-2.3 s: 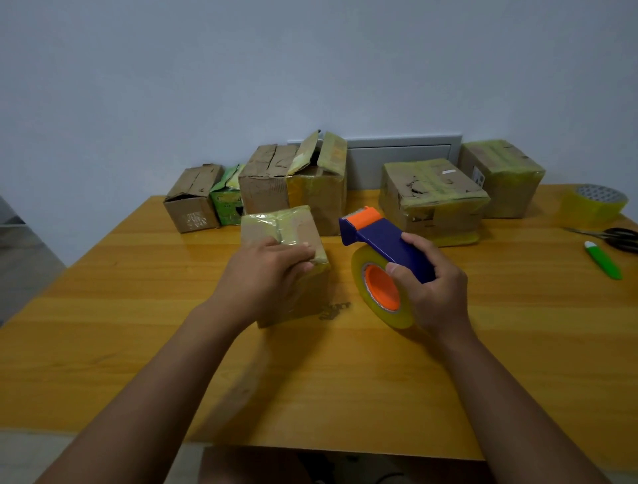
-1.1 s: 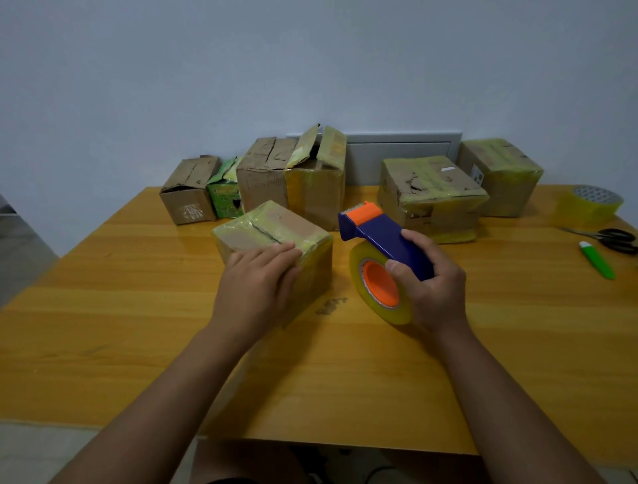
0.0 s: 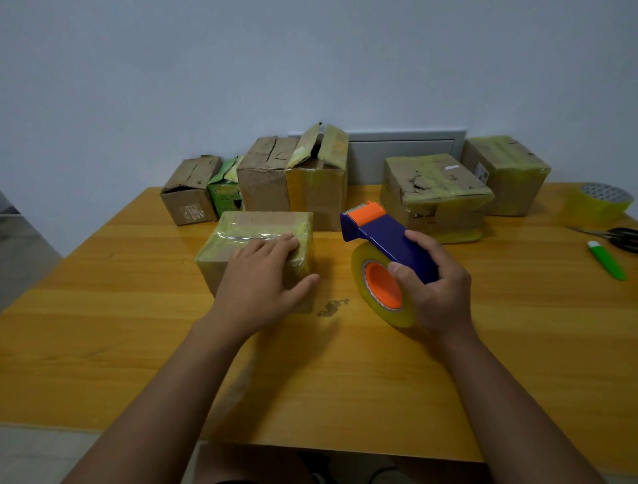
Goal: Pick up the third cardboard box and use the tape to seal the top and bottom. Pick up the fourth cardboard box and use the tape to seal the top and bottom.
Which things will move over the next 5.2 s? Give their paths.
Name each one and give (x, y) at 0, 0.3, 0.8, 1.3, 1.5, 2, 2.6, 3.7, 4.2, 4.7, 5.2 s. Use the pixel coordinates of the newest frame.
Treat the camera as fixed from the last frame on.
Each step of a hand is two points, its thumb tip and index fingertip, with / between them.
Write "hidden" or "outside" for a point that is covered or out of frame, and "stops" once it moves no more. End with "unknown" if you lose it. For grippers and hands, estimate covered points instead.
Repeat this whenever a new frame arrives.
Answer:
blue and orange tape dispenser with tape roll: (388, 262) (388, 262) (387, 262) (387, 263) (387, 263) (406, 257) (487, 244) (471, 236) (450, 227) (444, 232) (435, 242)
small taped cardboard box: (259, 257) (260, 257) (258, 258) (257, 259) (257, 258) (298, 250) (394, 260) (403, 191) (402, 175) (391, 174) (391, 174)
tall cardboard box with yellow tape and white label: (318, 179) (318, 179) (318, 179) (318, 179) (318, 179) (318, 179) (318, 179) (318, 179) (318, 179) (323, 179) (313, 209)
left hand: (321, 272)/(299, 233) (313, 261)/(299, 233) (306, 268)/(298, 238) (305, 259)/(298, 237) (308, 261)/(299, 243) (324, 268)/(323, 254) (382, 279)/(390, 248) (392, 222)/(399, 185) (378, 200)/(394, 156) (347, 182)/(340, 161) (332, 212)/(331, 189)
right hand: (397, 263)/(408, 230) (397, 263)/(409, 229) (397, 263)/(409, 229) (397, 263)/(408, 229) (397, 263)/(408, 230) (413, 253)/(425, 220) (505, 239)/(527, 208) (481, 234)/(502, 206) (454, 225)/(474, 202) (448, 233)/(468, 210) (442, 239)/(460, 213)

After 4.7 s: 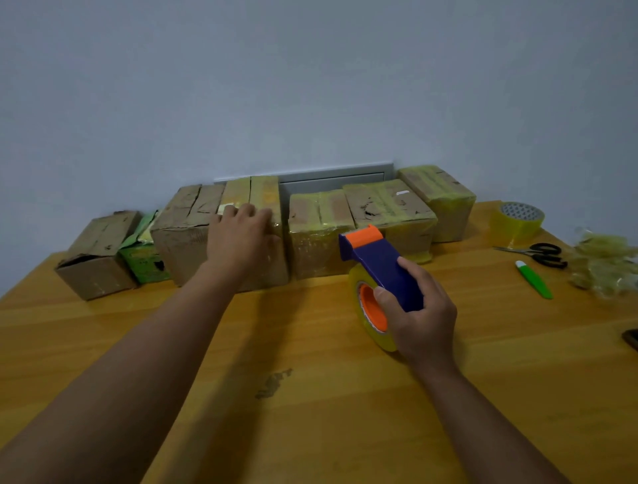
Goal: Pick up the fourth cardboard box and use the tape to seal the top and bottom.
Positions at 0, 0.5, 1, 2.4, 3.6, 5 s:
blue and orange tape dispenser with tape roll: (379, 285) (371, 298) (350, 321) (204, 257) (210, 257) (234, 252)
tall cardboard box with yellow tape and white label: (251, 232) (235, 275) (212, 326) (187, 364) stops
left hand: (277, 233)/(267, 211) (258, 277)/(255, 248) (208, 328)/(197, 313) (108, 214)/(152, 230) (119, 219)/(163, 223) (123, 242)/(141, 221)
right hand: (382, 288)/(399, 257) (376, 297)/(392, 261) (360, 311)/(372, 265) (214, 223)/(196, 195) (227, 223)/(208, 193) (263, 218)/(232, 191)

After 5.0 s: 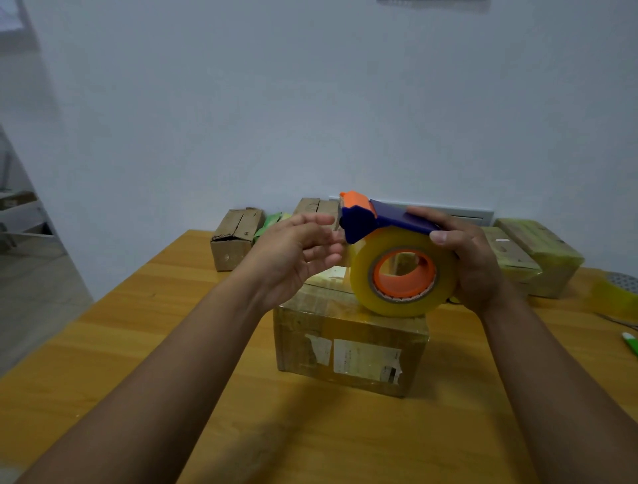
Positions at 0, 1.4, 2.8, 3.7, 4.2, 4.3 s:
blue and orange tape dispenser with tape roll: (398, 255) (394, 239) (395, 249) (397, 260) stops
left hand: (330, 231)/(337, 219) (298, 213)/(305, 219) (287, 226)/(294, 231) (266, 259)/(267, 267) (283, 295)/(293, 297) (283, 290)/(283, 288)
right hand: (431, 235)/(407, 211) (406, 218)/(389, 191) (395, 225)/(377, 205) (371, 235)/(361, 223) (376, 235)/(360, 225) (380, 235)/(361, 225)

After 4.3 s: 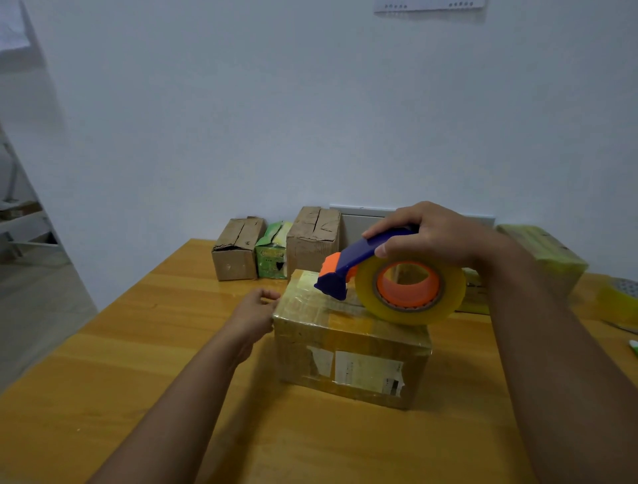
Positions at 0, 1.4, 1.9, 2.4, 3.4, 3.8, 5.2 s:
blue and orange tape dispenser with tape roll: (398, 273) (419, 278) (466, 300) (463, 298) (507, 336) (498, 353) (472, 389)
tall cardboard box with yellow tape and white label: (351, 338) (373, 347) (377, 351) (382, 351) (394, 352) (396, 351) (373, 344)
left hand: (283, 301)/(284, 299) (318, 304)/(310, 273) (332, 302)/(330, 272) (387, 334)/(357, 280) (410, 349)/(380, 285) (440, 366)/(404, 289) (401, 332)/(399, 306)
right hand: (379, 247)/(360, 236) (408, 244)/(386, 237) (450, 260)/(434, 251) (437, 254)/(426, 252) (505, 309)/(489, 288) (517, 335)/(493, 306) (456, 372)/(445, 337)

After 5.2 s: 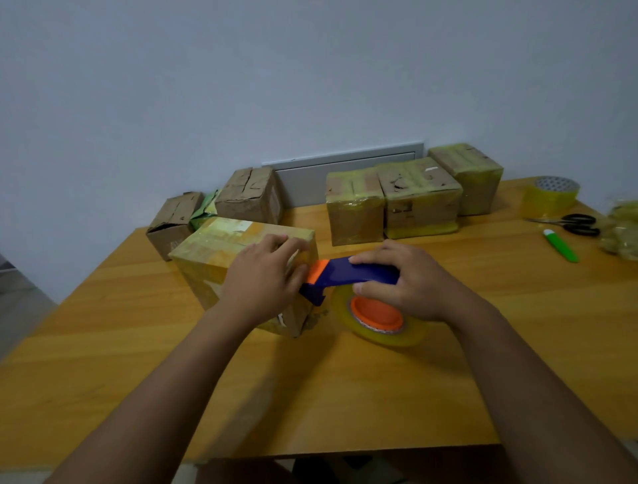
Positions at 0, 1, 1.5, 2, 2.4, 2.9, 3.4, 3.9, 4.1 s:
blue and orange tape dispenser with tape roll: (371, 297) (367, 283) (378, 297) (352, 282) stops
left hand: (310, 264)/(310, 241) (306, 260)/(300, 229) (293, 270)/(297, 232) (275, 282)/(268, 235) (271, 273)/(260, 236) (267, 274)/(264, 239) (274, 297)/(265, 239) (267, 292)/(257, 237) (236, 311)/(246, 250)
right hand: (353, 286)/(347, 259) (337, 261)/(329, 245) (355, 278)/(355, 258) (349, 266)/(367, 239) (346, 277)/(364, 245) (347, 281)/(365, 247) stops

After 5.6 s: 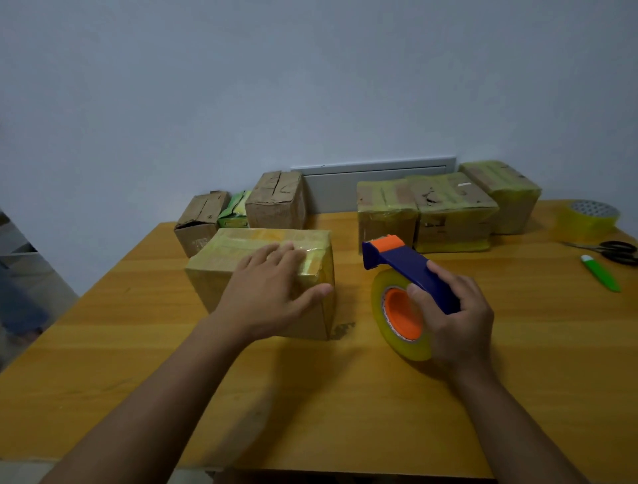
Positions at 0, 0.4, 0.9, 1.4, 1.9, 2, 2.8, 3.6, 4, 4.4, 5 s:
blue and orange tape dispenser with tape roll: (407, 294) (420, 289) (386, 290) (378, 281) (408, 281) (405, 278) (393, 276) (377, 287) (406, 299) (416, 307) (411, 298)
tall cardboard box with yellow tape and white label: (265, 280) (301, 279) (299, 281) (299, 281) (299, 281) (299, 281) (299, 281) (296, 277) (299, 277) stops
left hand: (327, 284)/(307, 248) (294, 289)/(307, 259) (287, 234)/(309, 278) (278, 244)/(289, 256) (256, 261)/(257, 266) (255, 263)/(255, 273) (255, 270)/(251, 278) (284, 299)/(287, 262) (285, 294)/(291, 267) (286, 293)/(294, 261) (308, 290)/(318, 253)
right hand: (414, 290)/(427, 262) (451, 273)/(439, 241) (426, 270)/(399, 229) (405, 268)/(383, 227) (417, 266)/(390, 234) (412, 262)/(386, 232) (393, 265)/(375, 232) (382, 276)/(362, 242) (417, 293)/(396, 253) (435, 304)/(410, 265) (382, 274)/(371, 261)

